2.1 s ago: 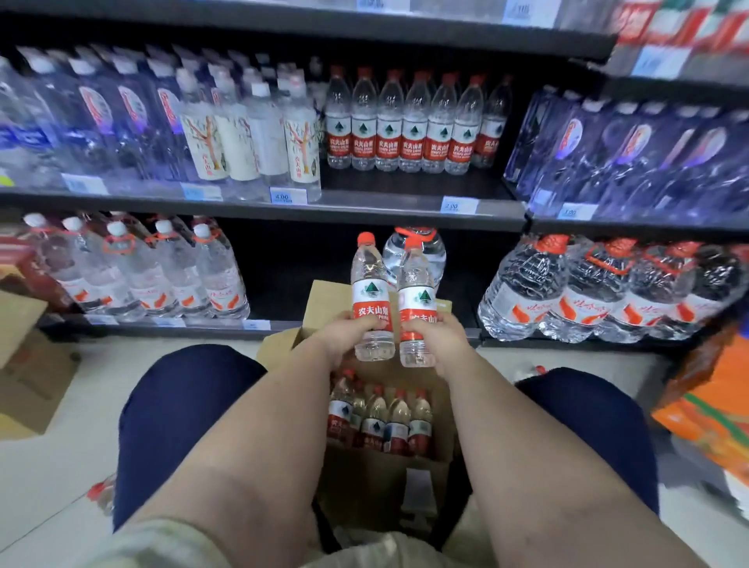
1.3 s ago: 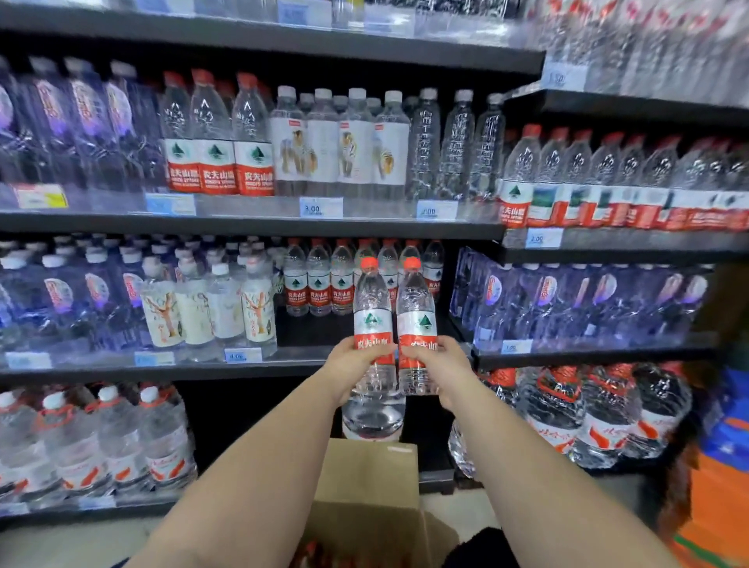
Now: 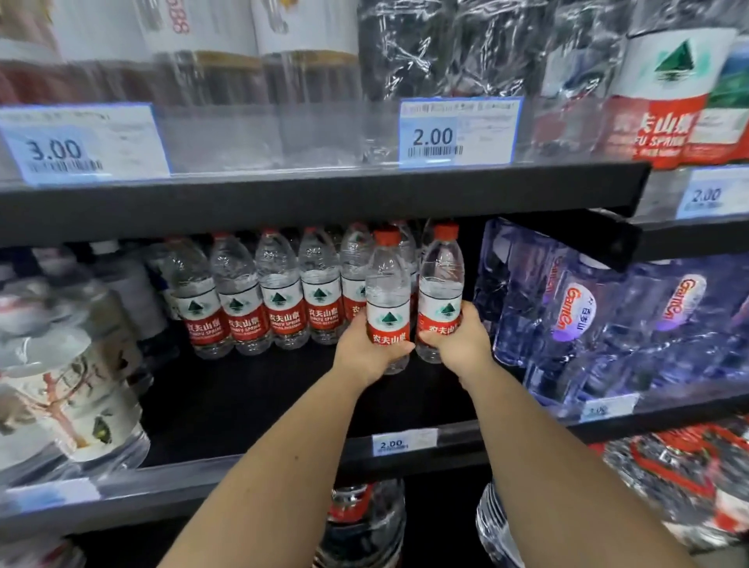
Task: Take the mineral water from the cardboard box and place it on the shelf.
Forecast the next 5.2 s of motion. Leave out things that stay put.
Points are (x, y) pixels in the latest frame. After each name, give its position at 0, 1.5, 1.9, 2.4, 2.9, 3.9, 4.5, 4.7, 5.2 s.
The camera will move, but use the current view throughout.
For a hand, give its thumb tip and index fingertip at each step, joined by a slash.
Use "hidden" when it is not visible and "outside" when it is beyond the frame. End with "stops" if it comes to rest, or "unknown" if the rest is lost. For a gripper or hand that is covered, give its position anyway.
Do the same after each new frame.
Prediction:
small red-capped water bottle: (389, 302) (397, 279) stops
left hand: (413, 346)/(384, 310) (418, 335)/(414, 318) (362, 351)/(370, 335) outside/(261, 539) outside outside outside outside outside
right hand: (421, 335)/(446, 306) (420, 331)/(449, 312) (433, 328)/(462, 307) outside/(329, 540) outside outside outside outside outside

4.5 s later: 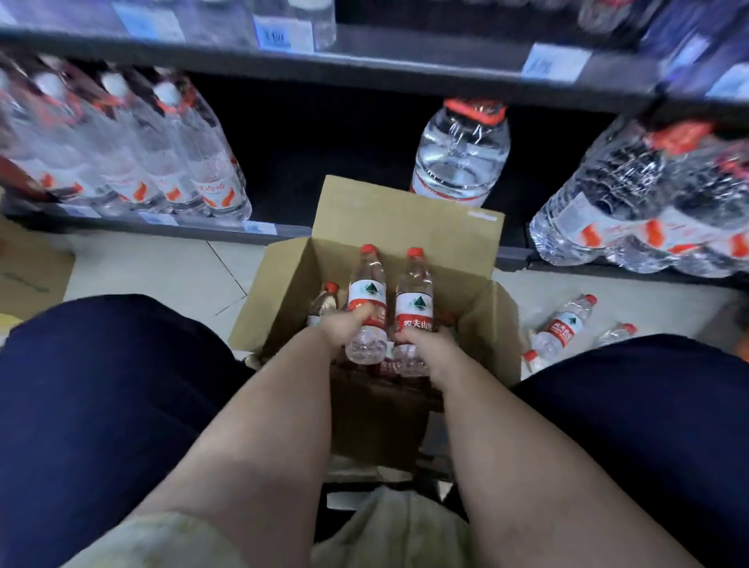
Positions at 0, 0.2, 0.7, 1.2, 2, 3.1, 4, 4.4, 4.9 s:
small red-capped water bottle: (367, 305) (381, 259) (506, 32) outside outside outside outside stops
small red-capped water bottle: (413, 312) (435, 271) (593, 30) outside outside outside outside stops
left hand: (384, 308)/(372, 323) (404, 276)/(385, 282) outside/(567, 38) outside (545, 5)/outside outside (377, 299)/(370, 275) (369, 349)/(366, 316) (405, 326)/(397, 298)
right hand: (389, 333)/(414, 330) (408, 314)/(439, 300) (583, 85)/(622, 54) outside (550, 9)/outside outside (421, 298)/(428, 273) (410, 348)/(414, 330) (415, 318)/(425, 309)

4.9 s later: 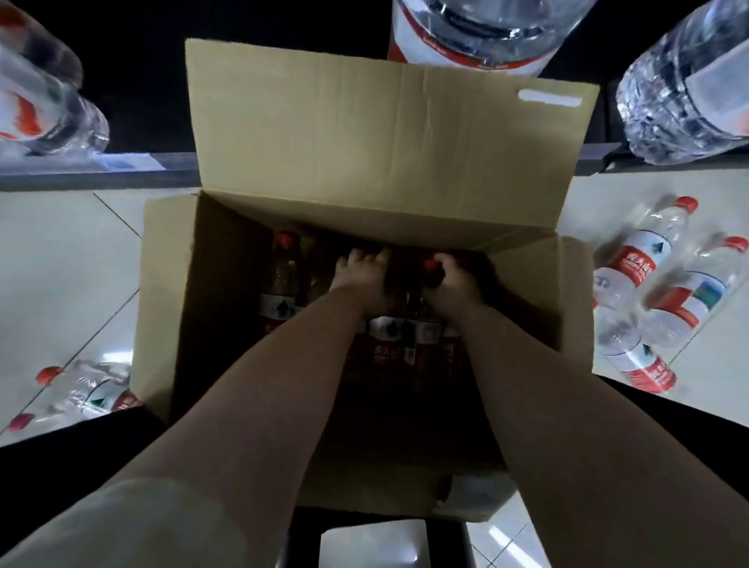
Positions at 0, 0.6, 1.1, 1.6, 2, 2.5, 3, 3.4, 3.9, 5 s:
small red-capped water bottle: (390, 328) (386, 324) (385, 338) (373, 343) (275, 379) hidden hidden hidden hidden hidden
small red-capped water bottle: (426, 328) (428, 326) (428, 342) (433, 346) (492, 370) hidden hidden hidden hidden hidden
left hand: (403, 295)/(388, 247) (405, 285)/(383, 253) (409, 350)/(382, 298) (391, 353)/(352, 305) (330, 343)/(290, 273) unknown
right hand: (418, 281)/(432, 258) (417, 286)/(430, 270) (414, 344)/(422, 311) (411, 348)/(438, 308) (468, 301)/(481, 244) unknown

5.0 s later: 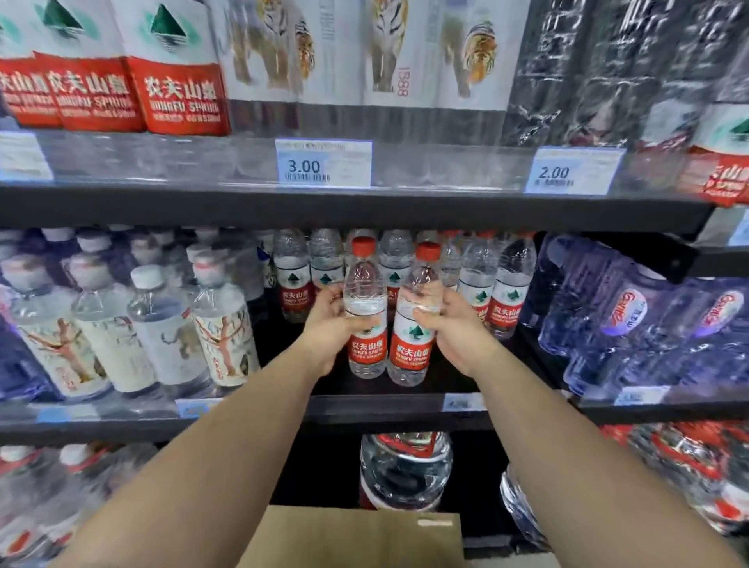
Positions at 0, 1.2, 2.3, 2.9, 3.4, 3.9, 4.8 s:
small red-capped water bottle: (366, 308) (368, 286) (368, 280) stops
small red-capped water bottle: (415, 315) (404, 286) stops
left hand: (379, 327)/(351, 290) (380, 315)/(351, 298) outside outside outside outside outside
right hand: (409, 318)/(411, 293) (403, 314)/(418, 313) outside outside outside outside outside

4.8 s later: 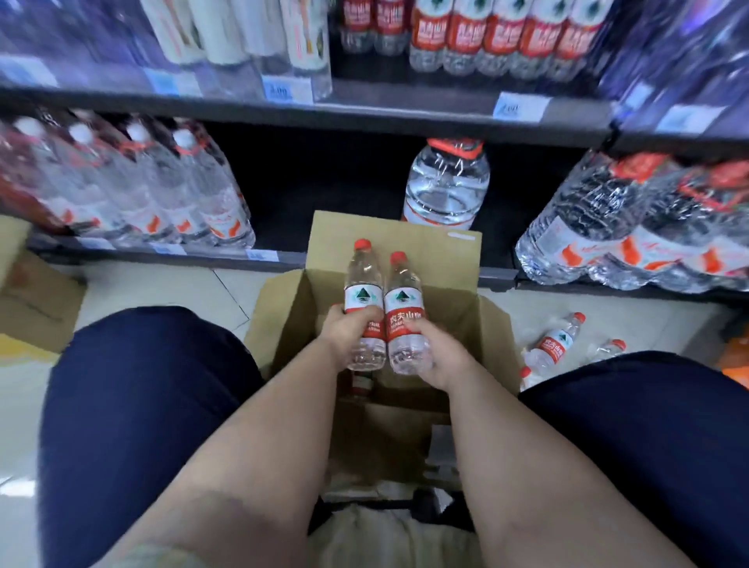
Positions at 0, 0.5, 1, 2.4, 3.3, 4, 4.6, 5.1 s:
small red-capped water bottle: (364, 306) (386, 173) (403, 51) (362, 55) (358, 54) (356, 17) stops
small red-capped water bottle: (405, 314) (449, 184) (507, 34) (405, 40) (398, 29) (394, 13) stops
small red-capped water bottle: (362, 383) (362, 383) (362, 383) (362, 383) (362, 383) (362, 383) (362, 383) (358, 362)
left hand: (386, 315)/(363, 310) (411, 208)/(378, 188) (440, 36)/outside (379, 31)/(360, 1) (371, 27)/(337, 9) (416, 36)/(422, 6) (370, 327)/(363, 306) (344, 358)/(334, 356)
right hand: (400, 323)/(396, 332) (450, 201)/(433, 206) (488, 74)/(506, 23) (386, 47)/(409, 14) (395, 27)/(411, 27) (453, 56)/(459, 24) (412, 339)/(407, 319) (359, 370)/(371, 363)

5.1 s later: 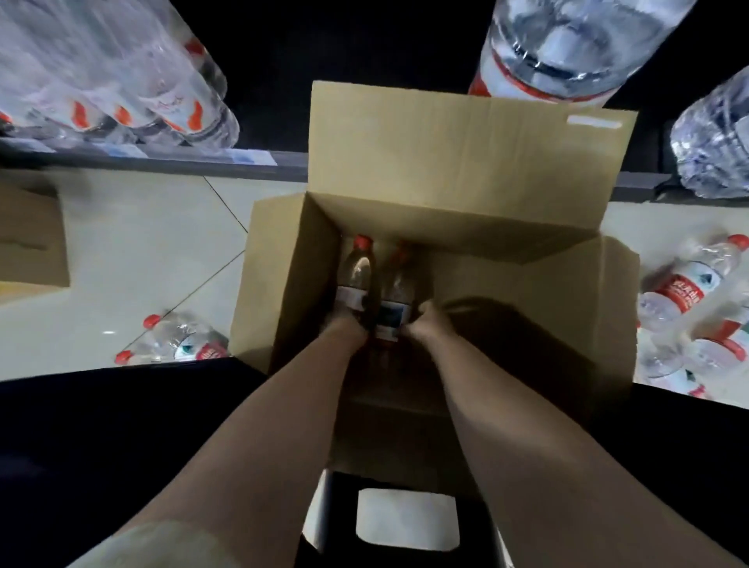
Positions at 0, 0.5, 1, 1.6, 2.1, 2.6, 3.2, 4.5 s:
small red-capped water bottle: (353, 287) (363, 294) (372, 307) (393, 356) hidden hidden hidden hidden
small red-capped water bottle: (394, 310) (395, 311) (410, 318) (476, 347) hidden hidden hidden hidden
left hand: (375, 315)/(363, 306) (382, 311)/(354, 302) (394, 328)/(385, 322) (428, 341)/(438, 345) unknown
right hand: (396, 329)/(412, 314) (376, 330)/(403, 320) (389, 336)/(397, 327) (470, 338)/(454, 326) unknown

